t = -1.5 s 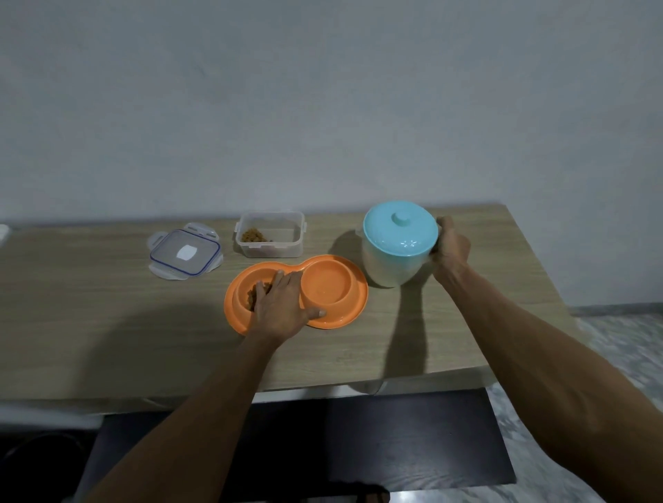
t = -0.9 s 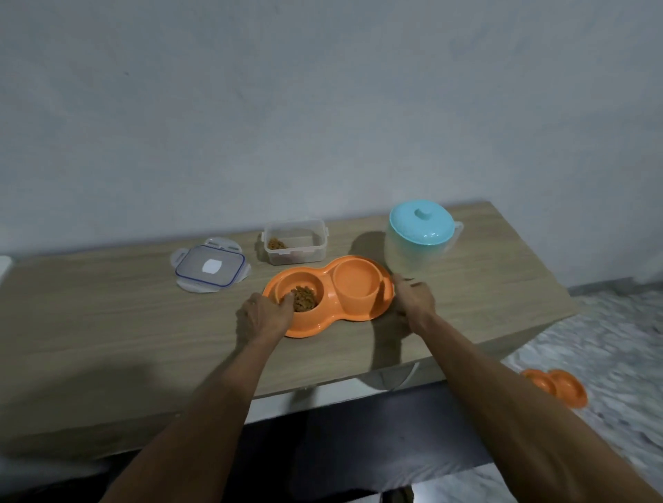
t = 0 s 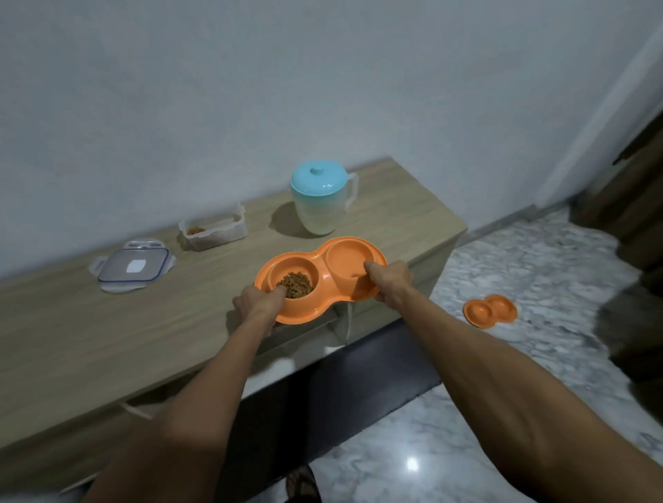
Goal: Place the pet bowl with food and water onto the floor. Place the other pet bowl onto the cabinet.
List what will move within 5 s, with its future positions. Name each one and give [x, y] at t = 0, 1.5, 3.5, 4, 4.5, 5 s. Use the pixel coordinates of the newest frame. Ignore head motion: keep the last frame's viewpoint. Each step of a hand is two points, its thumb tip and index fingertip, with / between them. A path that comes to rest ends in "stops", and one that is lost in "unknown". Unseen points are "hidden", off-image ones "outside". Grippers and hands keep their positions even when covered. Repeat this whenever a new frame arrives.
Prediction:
orange double pet bowl: [321, 279] [535, 255] [439, 317] stops
orange double pet bowl: [490, 311] hidden [488, 313] [483, 320] [501, 286] [512, 239]
left hand: [284, 284]/[269, 298] [507, 260]/[493, 268] [474, 313]/[462, 322] [483, 318]/[476, 323] [514, 274]/[502, 283] [538, 232]/[524, 242]
right hand: [362, 262]/[374, 274] [569, 250]/[572, 263] [499, 298]/[502, 302] [514, 310]/[520, 311] [544, 263]/[552, 265] [577, 214]/[585, 215]

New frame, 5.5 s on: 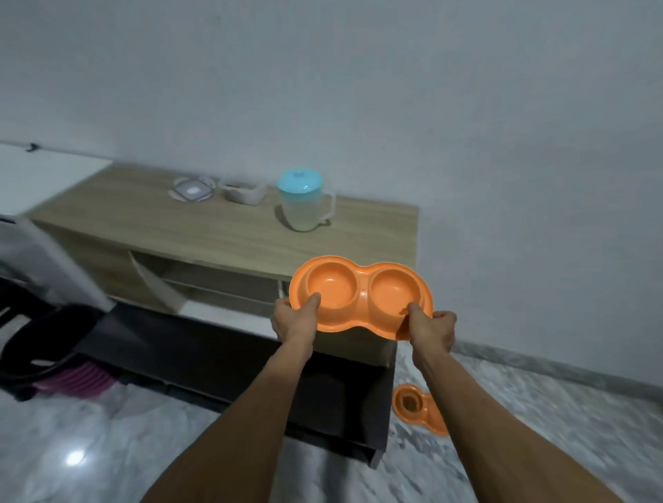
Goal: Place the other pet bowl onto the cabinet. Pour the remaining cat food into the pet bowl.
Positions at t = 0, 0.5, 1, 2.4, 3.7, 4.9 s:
orange double pet bowl: [360, 297] [243, 242] [219, 222] [215, 218] [213, 225] [219, 222]
clear plastic food box: [243, 191] [243, 191] [243, 191] [240, 187] [198, 183] [209, 166]
left hand: [317, 292]/[296, 297] [202, 240]/[185, 250] [184, 217]/[173, 228] [186, 213]/[173, 211] [191, 233]/[187, 209] [191, 232]/[187, 209]
right hand: [413, 303]/[431, 315] [285, 242]/[303, 251] [251, 222]/[271, 232] [249, 177]/[265, 192] [197, 195]/[198, 190] [211, 171]/[219, 170]

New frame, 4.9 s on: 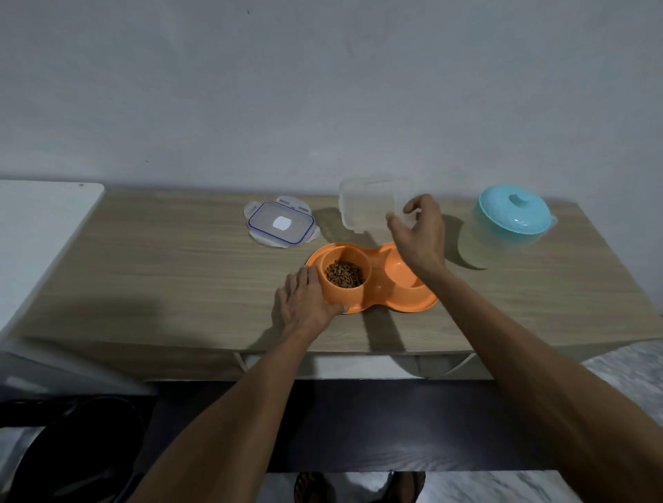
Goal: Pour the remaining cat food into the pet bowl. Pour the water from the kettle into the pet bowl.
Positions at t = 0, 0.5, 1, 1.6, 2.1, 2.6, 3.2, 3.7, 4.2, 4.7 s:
plastic water pitcher with blue lid: [504, 226] [504, 226] [504, 226] [504, 226] [502, 226] [489, 231] [475, 238] [480, 237] stops
clear plastic food box: [377, 203] [366, 210] stops
left hand: [348, 305]/[313, 265] [346, 305]/[311, 262] [349, 298]/[313, 251] [415, 295]/[375, 248] [420, 295]/[379, 254] stops
right hand: [391, 214]/[407, 212] [394, 209]/[396, 212] [406, 210]/[401, 216] [554, 179]/[545, 185] [545, 207]/[536, 217] [526, 206]/[537, 216] [518, 207]/[515, 225] [523, 208]/[533, 224] stops

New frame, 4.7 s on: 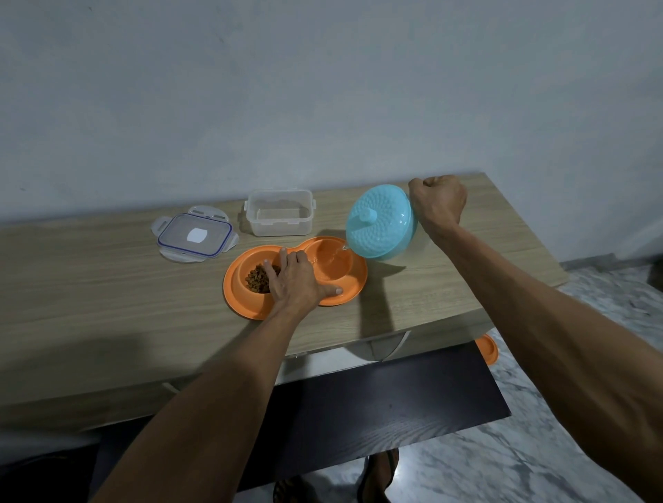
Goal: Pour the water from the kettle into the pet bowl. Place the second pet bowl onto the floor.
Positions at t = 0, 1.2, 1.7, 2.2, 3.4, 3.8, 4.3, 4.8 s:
orange double pet bowl: [295, 276] [295, 276] [295, 276] [295, 276] [295, 276] [295, 276] [297, 277] [313, 293]
plastic water pitcher with blue lid: [386, 223] [387, 220] [388, 221] [388, 221] [384, 207] stops
left hand: [342, 288]/[299, 253] [341, 289]/[299, 253] [342, 288]/[299, 254] [342, 288]/[299, 253] [342, 289]/[299, 251] [341, 284]/[296, 245] [249, 277]/[219, 283] [269, 298]/[251, 312]
right hand: [420, 187]/[428, 203] [420, 186]/[429, 198] [421, 185]/[428, 199] [423, 185]/[432, 197] [409, 188]/[418, 191] [445, 204]/[433, 210] [350, 254]/[367, 273] [358, 279]/[377, 292]

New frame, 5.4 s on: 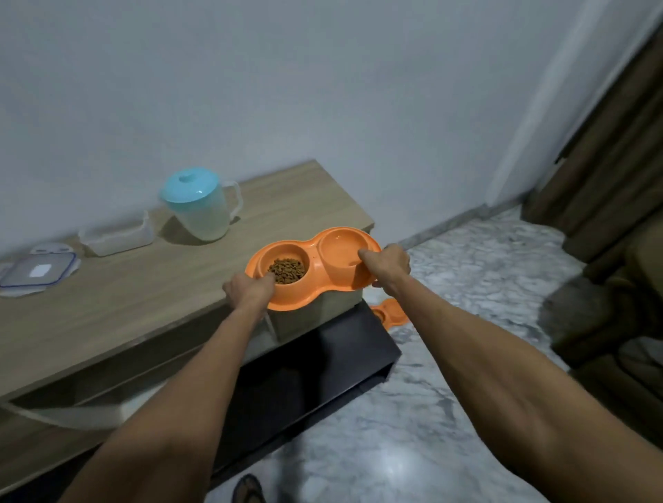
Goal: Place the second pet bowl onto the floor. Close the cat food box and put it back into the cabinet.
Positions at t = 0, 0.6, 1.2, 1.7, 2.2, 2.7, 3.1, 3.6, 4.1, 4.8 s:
orange double pet bowl: [314, 268] [486, 206] [495, 188] [463, 245] [448, 285] [447, 288] [446, 287] [446, 287] hidden hidden
left hand: [270, 274]/[254, 284] [441, 211]/[425, 220] [461, 199]/[446, 211] [439, 259]/[429, 268] [426, 299]/[422, 304] [426, 303]/[422, 307] unknown
right hand: [357, 250]/[372, 260] [528, 197]/[538, 209] [515, 189]/[524, 194] [474, 247]/[476, 250] [457, 288]/[461, 288] [455, 291]/[457, 293] unknown

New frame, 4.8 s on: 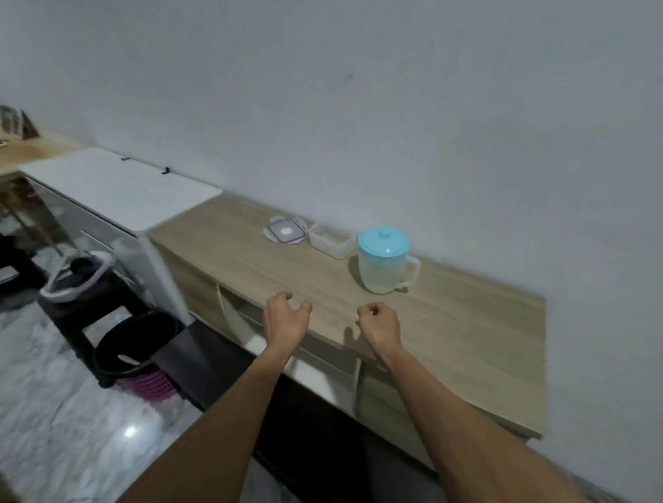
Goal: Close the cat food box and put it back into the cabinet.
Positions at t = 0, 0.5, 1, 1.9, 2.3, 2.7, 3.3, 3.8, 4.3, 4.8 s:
clear plastic food box: [333, 240] [333, 240] [333, 238] [321, 242] [317, 242] [308, 234] [313, 246] [308, 240] stops
clear box lid with blue seal: [286, 230] [286, 230] [286, 230] [273, 221] [284, 214] [316, 231] [320, 243] [313, 237] stops
left hand: [308, 301]/[289, 295] [259, 252]/[247, 253] [261, 240]/[269, 232] [257, 228]/[268, 220] [278, 200]/[288, 194] [317, 211]/[327, 210] [323, 224]/[330, 216] [293, 246]/[312, 226] stops
right hand: [359, 309]/[359, 311] [323, 251]/[329, 255] [345, 236]/[358, 244] [334, 245]/[342, 246] [329, 244]/[338, 248] [340, 232]/[333, 230] [341, 244]/[337, 246] [304, 251]/[328, 221] [304, 255]/[326, 224] [310, 255]/[324, 225]

